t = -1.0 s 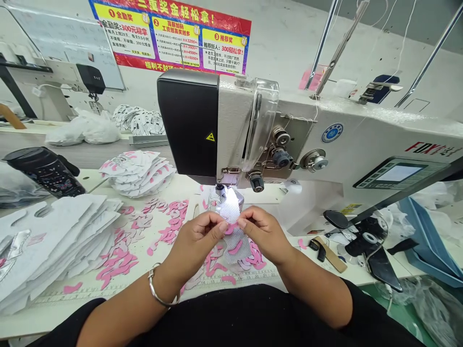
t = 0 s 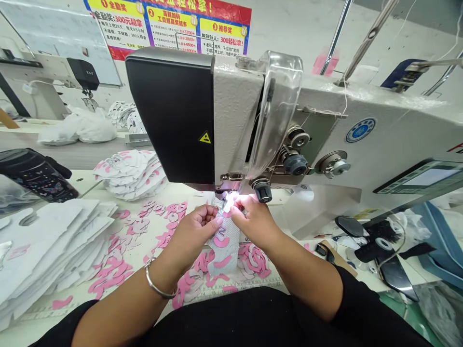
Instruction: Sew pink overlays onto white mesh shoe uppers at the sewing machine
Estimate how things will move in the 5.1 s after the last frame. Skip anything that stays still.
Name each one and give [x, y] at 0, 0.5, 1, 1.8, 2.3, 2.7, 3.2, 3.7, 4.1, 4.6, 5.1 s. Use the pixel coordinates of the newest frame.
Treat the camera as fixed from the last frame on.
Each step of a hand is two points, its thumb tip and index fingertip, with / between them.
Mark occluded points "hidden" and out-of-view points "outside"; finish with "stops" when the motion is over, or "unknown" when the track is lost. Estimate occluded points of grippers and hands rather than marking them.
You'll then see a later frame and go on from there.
white mesh shoe upper with pink overlays: [224, 245] [221, 240] [222, 240] [212, 232] [213, 227] [215, 221] [217, 218] [216, 217] [228, 214] [235, 210] [234, 210]
curved pink overlay: [226, 214] [226, 213] [229, 214] [227, 209] [227, 206] [228, 204] [229, 204] [228, 204] hidden hidden hidden
left hand: [225, 218]/[222, 214] [227, 210]/[220, 218] [228, 213]/[225, 216] [228, 206]/[224, 206] [227, 203]/[223, 205] [226, 204]/[224, 206] [225, 204]/[223, 209] [223, 205]/[221, 208] [227, 222]/[230, 213] stops
right hand: [235, 209]/[238, 216] [234, 210]/[237, 213] [236, 209]/[238, 215] [244, 218]/[232, 206] [240, 218]/[231, 207] [241, 217]/[232, 208] [241, 217]/[231, 208] [240, 216]/[232, 206] [240, 215]/[232, 208] [246, 212]/[237, 201] [248, 213]/[236, 203]

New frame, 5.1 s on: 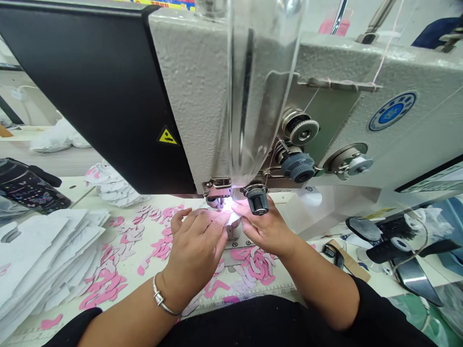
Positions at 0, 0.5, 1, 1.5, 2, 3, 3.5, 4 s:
white mesh shoe upper with pink overlays: [229, 217] [229, 216] [229, 216] [228, 217] [225, 219] [228, 210] [215, 201] [206, 195]
left hand: [222, 227]/[228, 220] [219, 226]/[227, 217] [219, 225]/[226, 217] [214, 224]/[222, 215] [212, 223]/[216, 212] [177, 246]/[183, 242] [170, 241]/[174, 238] [170, 243]/[175, 242]
right hand: [245, 218]/[231, 208] [244, 210]/[231, 214] [245, 217]/[235, 217] [241, 223]/[224, 213] [231, 228]/[222, 212] [234, 222]/[224, 215] unknown

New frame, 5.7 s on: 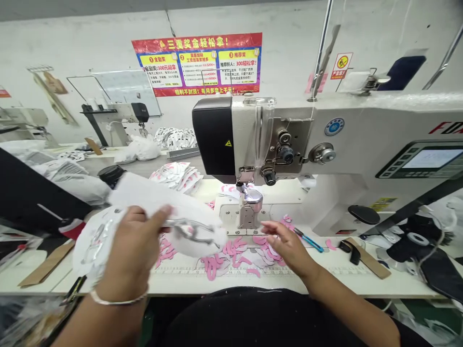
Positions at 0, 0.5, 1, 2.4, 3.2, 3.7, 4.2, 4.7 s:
white mesh shoe upper with silver trim: [170, 214] [257, 232] [271, 213] [270, 206] [270, 206] [270, 206] [270, 206] [257, 201]
curved pink overlay: hidden hidden hidden hidden hidden [231, 232] [238, 211] [241, 203]
left hand: [170, 207]/[155, 218] [218, 207]/[213, 212] [238, 197]/[230, 202] [208, 244]/[206, 242] [215, 242]/[214, 243] [232, 232]/[230, 236] [238, 215]/[235, 217] [241, 199]/[237, 202]
right hand: [270, 234]/[263, 222] [276, 214]/[271, 206] [285, 188]/[289, 190] [299, 238]/[301, 247] [294, 237]/[293, 244] [265, 233]/[263, 247] [241, 217]/[242, 224] [251, 208]/[248, 203]

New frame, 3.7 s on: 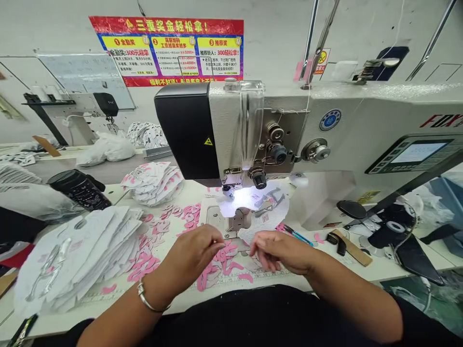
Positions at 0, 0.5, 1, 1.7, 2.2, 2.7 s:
white mesh shoe upper with silver trim: [259, 207] [259, 207] [246, 203] stops
curved pink overlay: [219, 243] [225, 219] [228, 208] stops
left hand: [220, 244]/[218, 248] [225, 224]/[223, 226] [228, 204]/[224, 208] [229, 207]/[225, 210] [230, 207]/[225, 209] [233, 205]/[226, 204]
right hand: [256, 241]/[255, 256] [229, 226]/[231, 234] [240, 213]/[236, 208] [241, 213]/[237, 210] [242, 215]/[233, 212] [244, 214]/[235, 214]

